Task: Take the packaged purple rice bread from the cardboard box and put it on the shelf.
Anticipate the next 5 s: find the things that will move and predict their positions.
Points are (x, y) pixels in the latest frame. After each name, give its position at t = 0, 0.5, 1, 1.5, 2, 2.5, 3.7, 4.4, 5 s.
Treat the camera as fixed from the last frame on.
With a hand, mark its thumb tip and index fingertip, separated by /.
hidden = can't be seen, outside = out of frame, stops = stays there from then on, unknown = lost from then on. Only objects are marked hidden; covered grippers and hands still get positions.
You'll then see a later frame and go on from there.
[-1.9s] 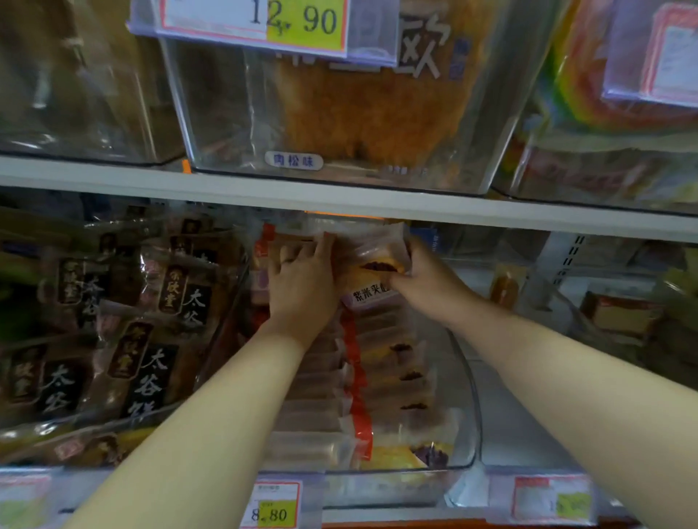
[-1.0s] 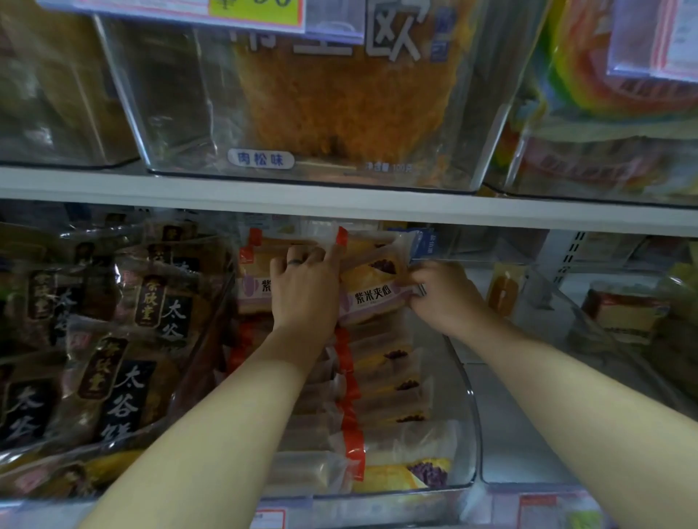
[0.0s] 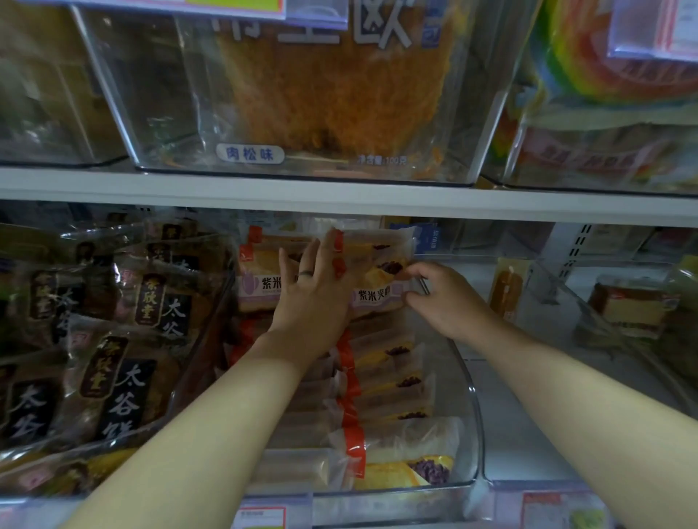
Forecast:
purple rice bread packet: (374, 278) (378, 292) (373, 270) (375, 273) (374, 267) stops
left hand: (353, 295)/(371, 240) (339, 317)/(355, 316) (331, 260)/(346, 244) (341, 293)/(356, 247) (578, 420)/(590, 397) outside outside outside outside
right hand: (400, 287)/(393, 270) (409, 300)/(407, 308) (400, 273)/(397, 249) (398, 289)/(395, 251) (623, 464)/(584, 396) outside outside outside outside

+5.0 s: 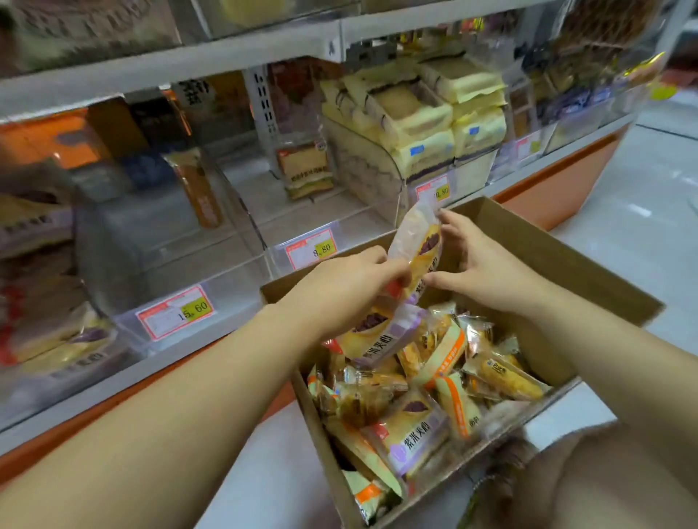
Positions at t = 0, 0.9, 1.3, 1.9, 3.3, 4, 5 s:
purple rice bread packet: (418, 251) hidden outside outside outside outside outside
purple rice bread packet: (376, 333) (37, 320) outside outside outside outside outside
left hand: (390, 296)/(408, 279) (77, 198)/(64, 155) (40, 182)/(19, 140) outside (3, 264)/outside (2, 256)/outside (311, 241)/(323, 224)
right hand: (418, 279)/(435, 206) (209, 198)/(204, 151) (90, 321)/(70, 266) outside (40, 221)/(37, 189) (46, 227)/(2, 180) (383, 256)/(367, 246)

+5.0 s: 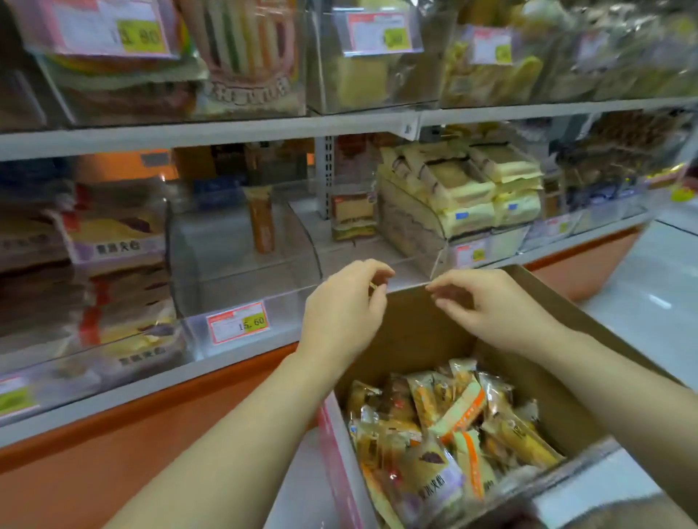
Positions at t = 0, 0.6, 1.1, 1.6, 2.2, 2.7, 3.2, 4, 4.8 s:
purple rice bread packet: hidden (522, 483) (521, 481) (531, 377) (543, 375) (546, 375) (496, 326) (127, 222) (76, 240)
purple rice bread packet: (428, 477) (428, 477) (428, 477) (428, 477) (434, 474) (441, 461) (439, 361) (33, 287) outside
left hand: (383, 280)/(393, 268) (478, 402)/(473, 395) (516, 488)/(511, 465) (515, 362)/(520, 363) (428, 433)/(417, 423) (448, 454)/(437, 442) (431, 340)/(426, 340) (118, 242)/(127, 240) outside
right hand: (438, 303)/(424, 292) (536, 364)/(523, 342) (533, 387)/(519, 359) (540, 403)/(531, 380) (537, 389)/(543, 377) (537, 390)/(544, 376) (493, 346)/(519, 338) (158, 251)/(180, 230) (116, 243)/(119, 219)

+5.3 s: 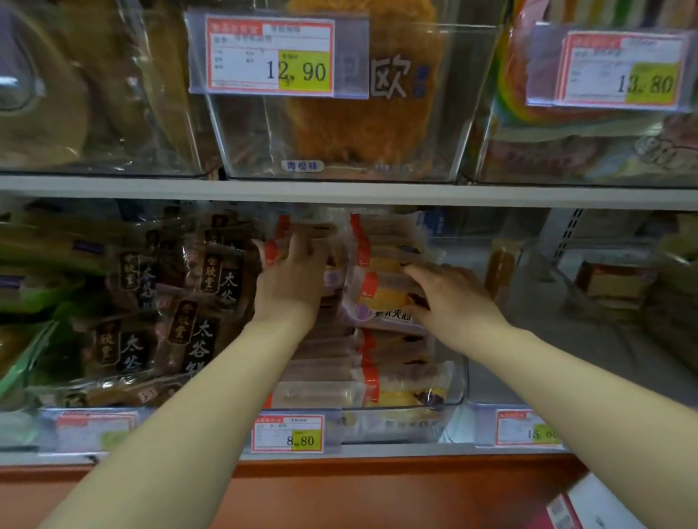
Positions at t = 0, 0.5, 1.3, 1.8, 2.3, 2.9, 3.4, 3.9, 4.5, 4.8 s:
purple rice bread packet: (387, 300) (388, 296) (372, 277) (384, 280) (393, 269) stops
purple rice bread packet: (311, 262) (313, 261) (320, 281) (311, 279) (298, 278) stops
left hand: (299, 273)/(318, 241) (285, 287)/(315, 240) (301, 322)/(317, 269) (305, 299)/(329, 244) (631, 399)/(633, 366) outside outside outside outside outside
right hand: (399, 298)/(396, 268) (398, 291)/(386, 260) (354, 281)/(353, 232) (396, 301)/(374, 250) outside/(673, 448) outside outside outside outside outside

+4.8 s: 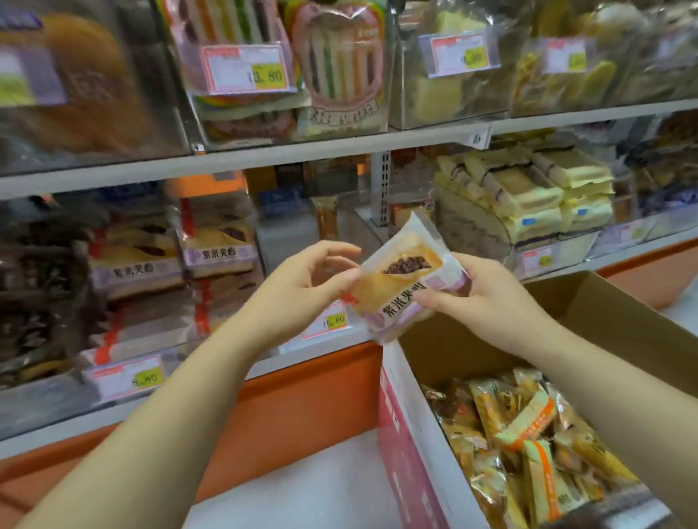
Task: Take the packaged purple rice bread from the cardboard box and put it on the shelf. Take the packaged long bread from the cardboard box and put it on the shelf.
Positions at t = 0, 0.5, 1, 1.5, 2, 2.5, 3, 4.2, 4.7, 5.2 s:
purple rice bread packet: (404, 278) (193, 276) (210, 255) (211, 253) (215, 260) stops
long bread packet with orange stripe: (527, 420) (527, 420) (527, 420) (527, 420) (527, 420) (527, 420) (515, 435) (478, 294) (480, 304) (481, 313)
long bread packet with orange stripe: hidden hidden hidden hidden hidden (559, 398) (559, 398) (559, 398) (547, 392) (536, 387)
left hand: (359, 269)/(367, 251) (179, 282)/(141, 238) (177, 269)/(164, 239) (204, 287)/(214, 278) (268, 263)/(277, 250) (410, 321)/(418, 318) (426, 305)/(434, 306) (483, 310)/(476, 286) unknown
right hand: (412, 292)/(408, 278) (219, 276)/(238, 215) (244, 245)/(235, 230) (235, 276)/(225, 269) (301, 298)/(291, 291) (483, 340)/(475, 338) (536, 428)/(521, 414) (545, 306)/(540, 266) unknown

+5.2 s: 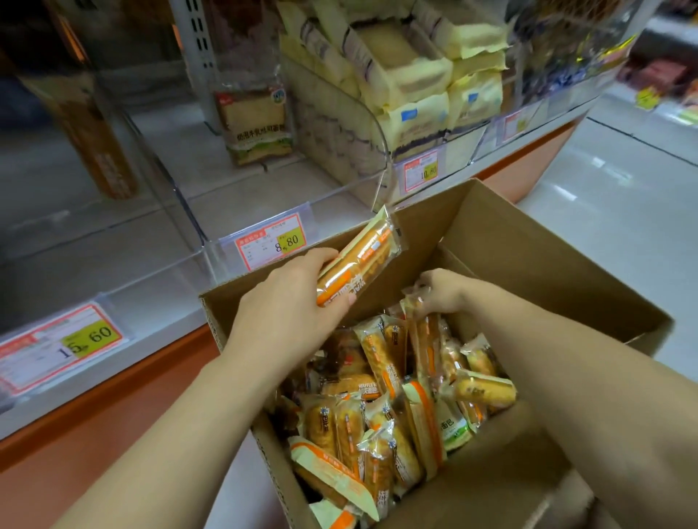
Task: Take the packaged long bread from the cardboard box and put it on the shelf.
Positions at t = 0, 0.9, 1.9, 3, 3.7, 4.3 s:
long bread packet with orange stripe: (358, 260) (231, 286) (27, 164) (90, 169) (94, 149) (75, 131)
long bread packet with orange stripe: (425, 333) (265, 481) outside (84, 186) (80, 164) (77, 161)
left hand: (357, 290)/(339, 239) (263, 378)/(233, 273) (32, 180)/outside (127, 194)/(106, 168) (138, 184)/(67, 144) (115, 167)/(51, 132)
right hand: (409, 319)/(417, 288) (258, 244)/(322, 152) outside/(30, 39) (84, 161)/(80, 122) (111, 168)/(100, 130) (119, 177)/(101, 145)

